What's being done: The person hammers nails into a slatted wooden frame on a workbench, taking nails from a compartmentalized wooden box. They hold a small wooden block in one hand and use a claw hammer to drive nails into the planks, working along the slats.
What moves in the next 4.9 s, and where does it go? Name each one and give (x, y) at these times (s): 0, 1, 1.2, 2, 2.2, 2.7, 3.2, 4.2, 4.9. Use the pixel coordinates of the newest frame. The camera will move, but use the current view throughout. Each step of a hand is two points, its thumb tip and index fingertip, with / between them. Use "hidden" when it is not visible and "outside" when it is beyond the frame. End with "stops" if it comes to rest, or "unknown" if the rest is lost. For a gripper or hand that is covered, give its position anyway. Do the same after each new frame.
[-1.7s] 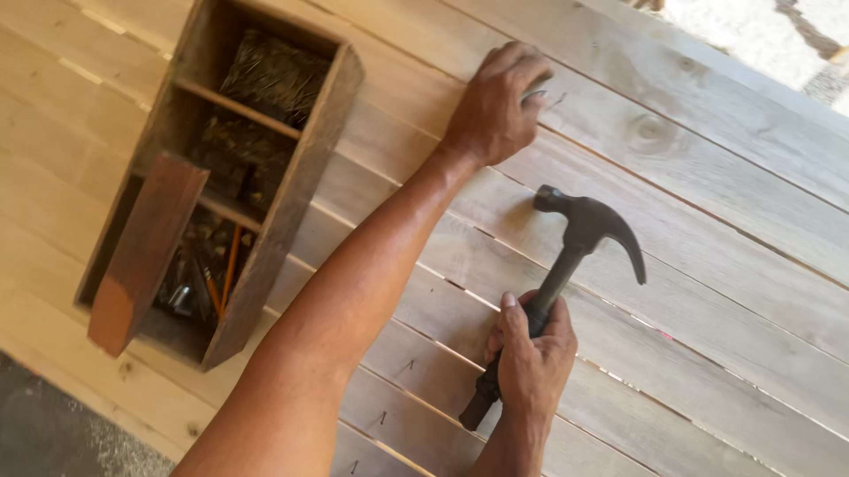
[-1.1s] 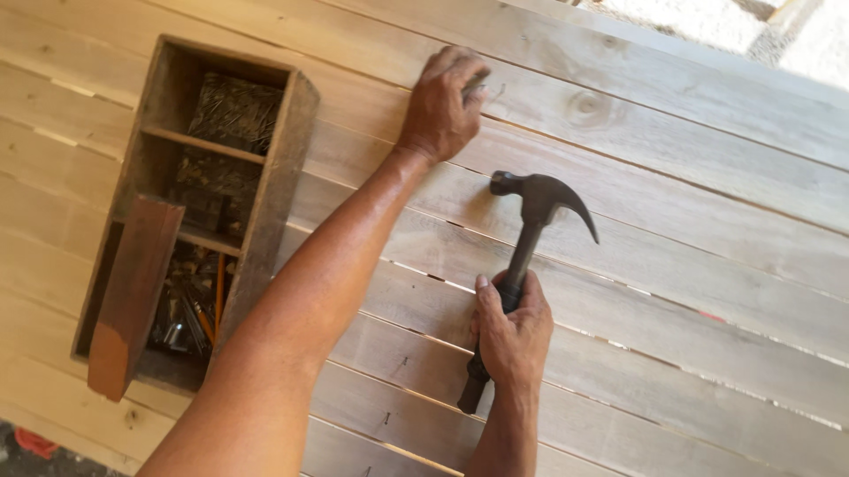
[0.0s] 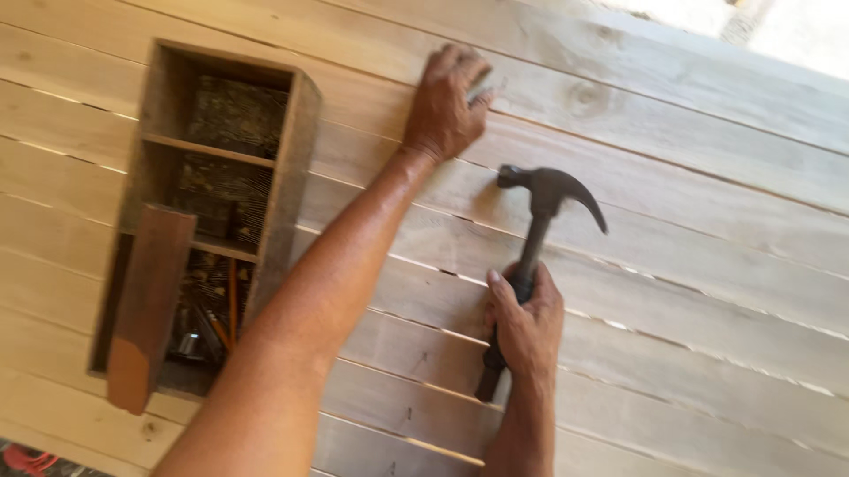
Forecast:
black claw hammer: (533, 245) (526, 250) (527, 248) (531, 251) (534, 250) (535, 257) (527, 254) (553, 223) (579, 208)
small steel nail: hidden hidden hidden hidden hidden hidden hidden (488, 116) (496, 137)
left hand: (492, 92)/(485, 71) (481, 97)/(480, 73) (482, 94)/(479, 74) (252, 97)/(235, 86) (259, 103)/(241, 87) (266, 89)/(264, 85) (248, 63)/(254, 71) (486, 123)/(485, 114) (498, 146)/(495, 139)
right hand: (492, 273)/(503, 283) (485, 279)/(497, 288) (485, 280)/(497, 288) (492, 270)/(505, 279) (494, 269)/(507, 278) (498, 274)/(509, 281) (492, 275)/(503, 281) (524, 245)/(550, 259) (546, 224)/(570, 244)

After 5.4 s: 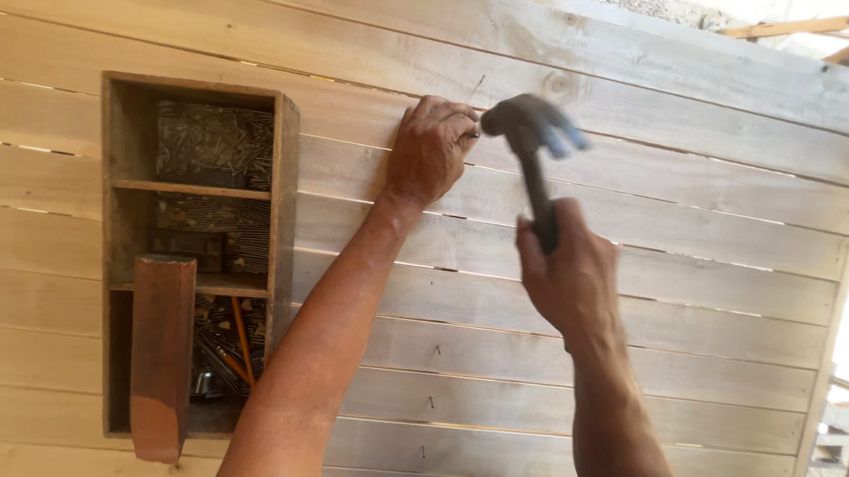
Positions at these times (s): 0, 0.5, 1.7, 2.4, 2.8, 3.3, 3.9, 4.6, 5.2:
black claw hammer: (539, 199) (537, 208) (459, 236) (540, 269) (546, 273) (540, 267) (542, 250) (525, 251) (519, 252)
right hand: (524, 216)/(547, 232) (522, 227)/(542, 237) (451, 259)/(475, 262) (524, 286)/(540, 298) (528, 292)/(539, 302) (522, 284)/(540, 298) (522, 272)/(544, 293) (510, 266)/(533, 279) (502, 273)/(528, 287)

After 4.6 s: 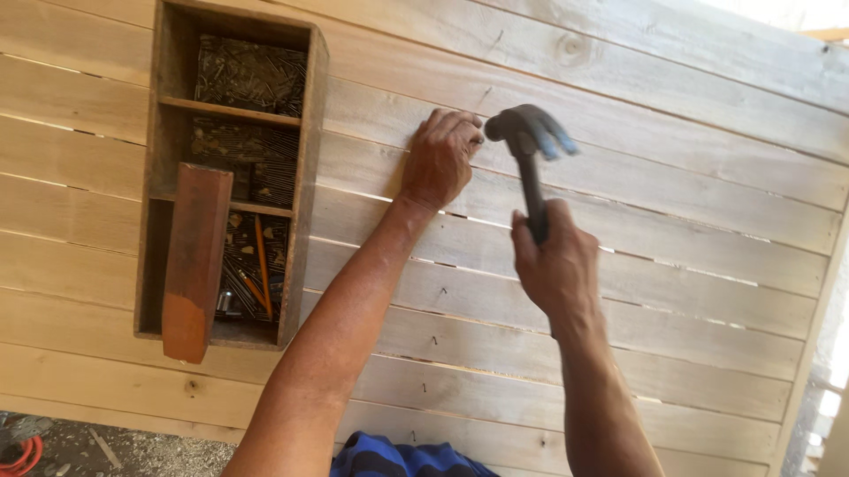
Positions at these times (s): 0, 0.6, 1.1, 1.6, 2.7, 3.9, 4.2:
black claw hammer: (533, 196) (527, 200) (509, 216) (514, 209) (512, 210) (528, 235) (529, 234)
left hand: (479, 144)/(478, 137) (468, 138)/(472, 120) (282, 52)/(268, 47) (276, 53)/(268, 43) (368, 88)/(372, 92) (469, 184)/(467, 181) (470, 184)/(469, 179)
right hand: (518, 210)/(539, 224) (510, 220)/(534, 235) (495, 232)/(516, 246) (499, 228)/(519, 242) (498, 232)/(518, 242) (520, 258)/(540, 276) (517, 252)/(536, 273)

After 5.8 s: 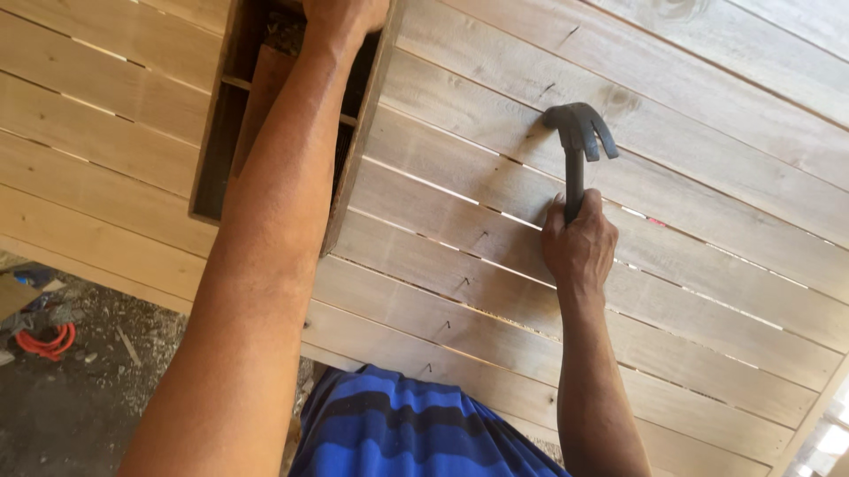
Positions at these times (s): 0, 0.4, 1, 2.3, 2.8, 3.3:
black claw hammer: (574, 176) (572, 173) (568, 174) (596, 265) (585, 251) (560, 231)
right hand: (559, 196)/(574, 213) (559, 196)/(573, 210) (557, 193)/(571, 204) (573, 274)/(590, 300) (563, 266)/(583, 280) (543, 250)/(563, 263)

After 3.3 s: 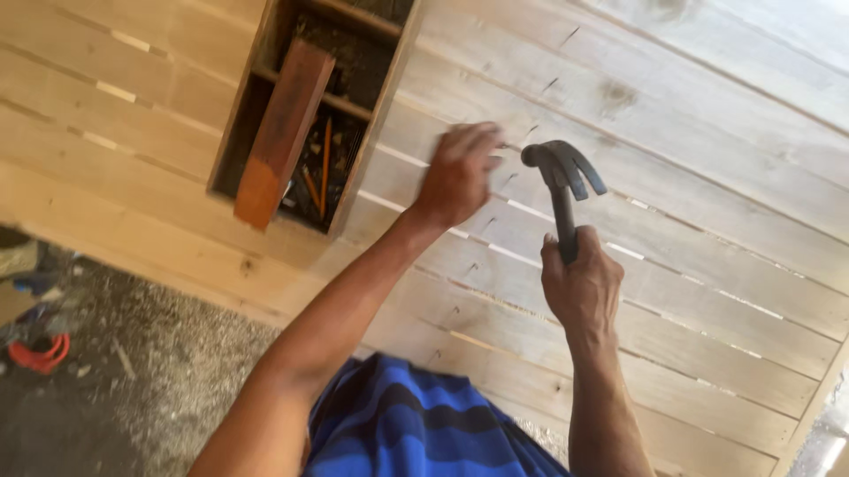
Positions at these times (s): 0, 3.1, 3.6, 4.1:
black claw hammer: (564, 219) (654, 13) (618, 43) (620, 119)
reddish-brown wooden block: (283, 134) hidden hidden outside
right hand: (548, 238)/(567, 250) (642, 45)/(654, 55) (612, 68)/(625, 71) (594, 137)/(608, 161)

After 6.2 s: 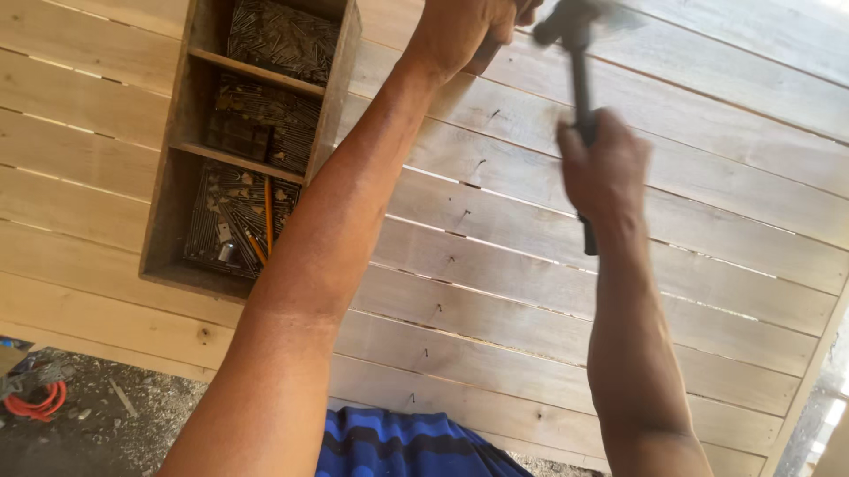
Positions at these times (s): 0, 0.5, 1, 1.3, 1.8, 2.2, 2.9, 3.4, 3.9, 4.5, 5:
black claw hammer: (581, 95) (635, 50) (533, 164) (691, 205) (609, 155) (531, 159) (594, 173) (676, 213) (631, 142) (613, 115) (541, 197)
reddish-brown wooden block: (491, 40) (491, 32) (502, 20) (500, 29) (474, 41) (462, 67) (482, 75) (479, 78) (490, 69) (485, 64) (478, 79)
left hand: (504, 42)/(521, 14) (508, 34)/(510, 17) (502, 57)/(520, 26) (502, 56)/(503, 35) (468, 60)/(479, 33) (470, 107)/(494, 73) (476, 115)/(501, 89) (474, 116)/(500, 88) (481, 108)/(499, 77) (485, 101)/(497, 77) (488, 101)/(503, 77)
right hand: (570, 120)/(585, 134) (607, 78)/(638, 107) (538, 181)/(556, 190) (622, 195)/(622, 212) (567, 171)/(580, 194) (523, 180)/(540, 192) (566, 190)/(579, 215) (604, 216)/(625, 255) (606, 173)/(621, 196) (595, 160)/(622, 189) (536, 229)/(552, 245)

